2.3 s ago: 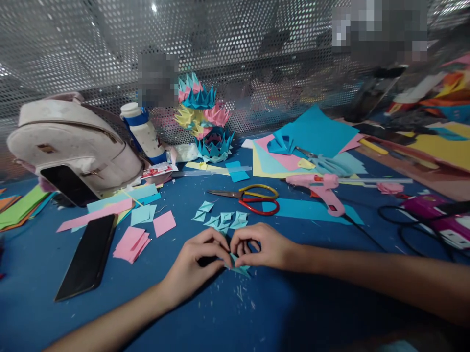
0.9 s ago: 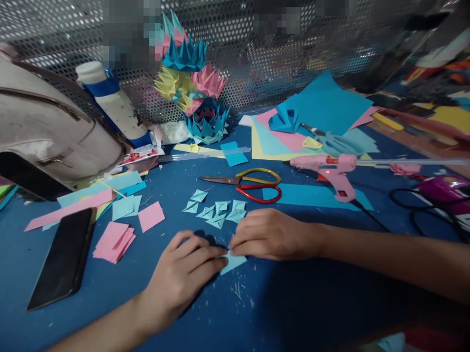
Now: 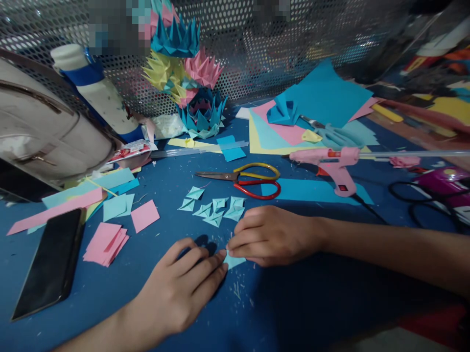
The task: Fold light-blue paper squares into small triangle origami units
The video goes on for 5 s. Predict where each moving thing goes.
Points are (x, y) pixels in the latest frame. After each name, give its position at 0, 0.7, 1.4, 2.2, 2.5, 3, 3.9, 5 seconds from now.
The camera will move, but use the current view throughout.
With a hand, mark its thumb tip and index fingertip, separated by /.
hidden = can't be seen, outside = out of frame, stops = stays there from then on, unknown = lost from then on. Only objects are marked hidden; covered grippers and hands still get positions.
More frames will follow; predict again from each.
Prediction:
left hand: (217, 277)/(229, 264) (213, 306)/(225, 273) (222, 259)/(223, 240) (228, 285)/(235, 260) (224, 279)/(234, 259) (221, 276)/(234, 259) (213, 271)/(233, 254) (211, 277)/(233, 265)
right hand: (250, 263)/(231, 258) (241, 262)/(239, 254) (233, 240)/(240, 243) (239, 250)/(235, 241) (244, 250)/(235, 249) (242, 246)/(236, 250) (234, 253)/(230, 245) (233, 258)/(240, 247)

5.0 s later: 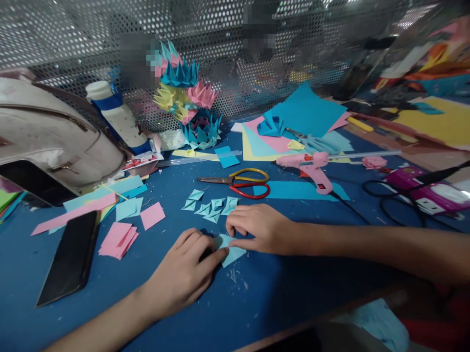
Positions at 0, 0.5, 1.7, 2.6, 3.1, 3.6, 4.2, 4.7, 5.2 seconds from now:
left hand: (211, 261)/(230, 252) (212, 258)/(228, 250) (217, 266)/(228, 247) (208, 268)/(231, 248) (210, 269)/(231, 247) (211, 267)/(230, 245) (215, 273)/(229, 245) (208, 259)/(227, 246) (208, 264)/(222, 254)
right hand: (229, 247)/(235, 238) (229, 238)/(233, 239) (235, 237)/(233, 236) (234, 235)/(237, 233) (234, 236)/(235, 234) (234, 236)/(237, 235) (235, 240)/(235, 236) (235, 241)/(235, 236) (231, 243)/(221, 232)

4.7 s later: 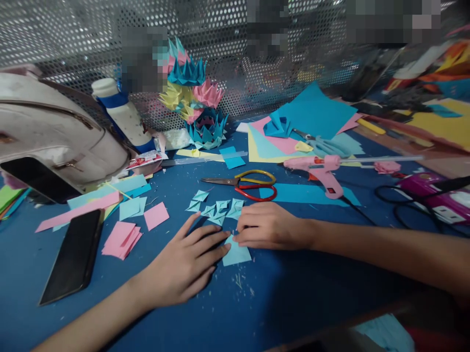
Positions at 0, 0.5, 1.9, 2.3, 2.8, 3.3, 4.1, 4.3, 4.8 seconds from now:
light-blue origami paper square: (236, 252) (236, 253) (227, 246) (229, 251) (232, 246) (233, 251) stops
left hand: (213, 263)/(232, 250) (212, 269)/(228, 259) (227, 247)/(222, 224) (227, 250)/(226, 230) (245, 313)/(246, 267) (241, 302)/(242, 260) stops
right hand: (240, 245)/(240, 240) (237, 248)/(226, 235) (235, 253)/(231, 242) (236, 245)/(251, 249) (238, 244)/(250, 245) (240, 248)/(236, 241) (243, 249)/(238, 249) stops

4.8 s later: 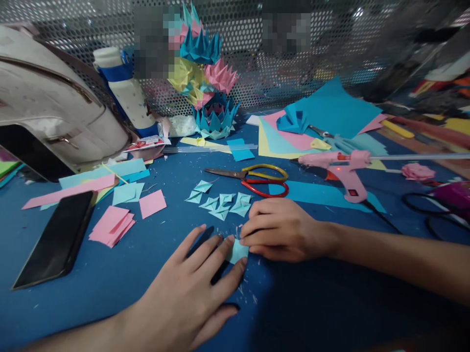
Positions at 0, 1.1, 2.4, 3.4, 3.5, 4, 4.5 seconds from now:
light-blue origami paper square: (237, 251) (244, 258) (238, 252) (234, 247) stops
left hand: (240, 307)/(247, 262) (249, 289)/(241, 257) (220, 277)/(241, 267) (224, 272)/(237, 256) stops
right hand: (251, 251)/(247, 248) (243, 249)/(230, 242) (242, 244)/(251, 245) (249, 250)/(243, 250) (248, 251)/(243, 251) (252, 256)/(241, 255) (263, 255)/(244, 258)

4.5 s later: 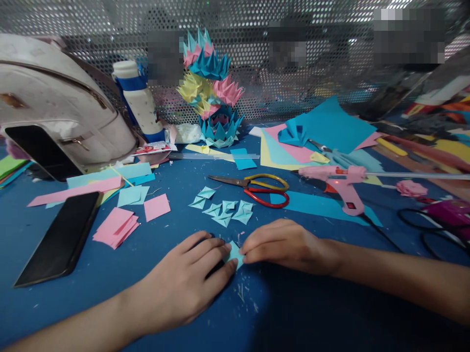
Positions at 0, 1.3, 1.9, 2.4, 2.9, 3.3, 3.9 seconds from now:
left hand: (224, 279)/(238, 264) (223, 276)/(239, 257) (222, 276)/(240, 259) (221, 276)/(240, 258) (215, 272)/(238, 263) stops
right hand: (265, 262)/(246, 264) (256, 269)/(244, 266) (257, 260)/(246, 258) (250, 242)/(236, 242) (250, 250)/(235, 246) (245, 258)/(242, 242) (240, 248)/(249, 252)

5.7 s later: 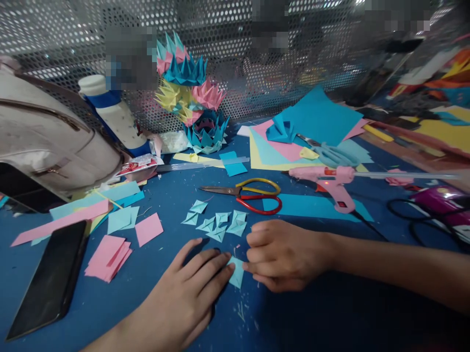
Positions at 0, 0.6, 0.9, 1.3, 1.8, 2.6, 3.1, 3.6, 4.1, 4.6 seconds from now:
left hand: (211, 288)/(238, 267) (213, 297)/(234, 282) (206, 292)/(239, 267) (209, 293)/(231, 287) (209, 306)/(233, 288) (216, 303)/(235, 273) (217, 301)/(235, 270) (219, 305)/(235, 270) (220, 310)/(234, 269) (217, 304)/(233, 272)
right hand: (251, 278)/(254, 272) (246, 269)/(235, 258) (246, 268)/(241, 262) (254, 288)/(251, 283) (233, 260)/(241, 256) (233, 250)/(235, 252) (240, 249)/(236, 252) (240, 246)/(235, 251) (237, 249)/(241, 251) (234, 248)/(241, 247)

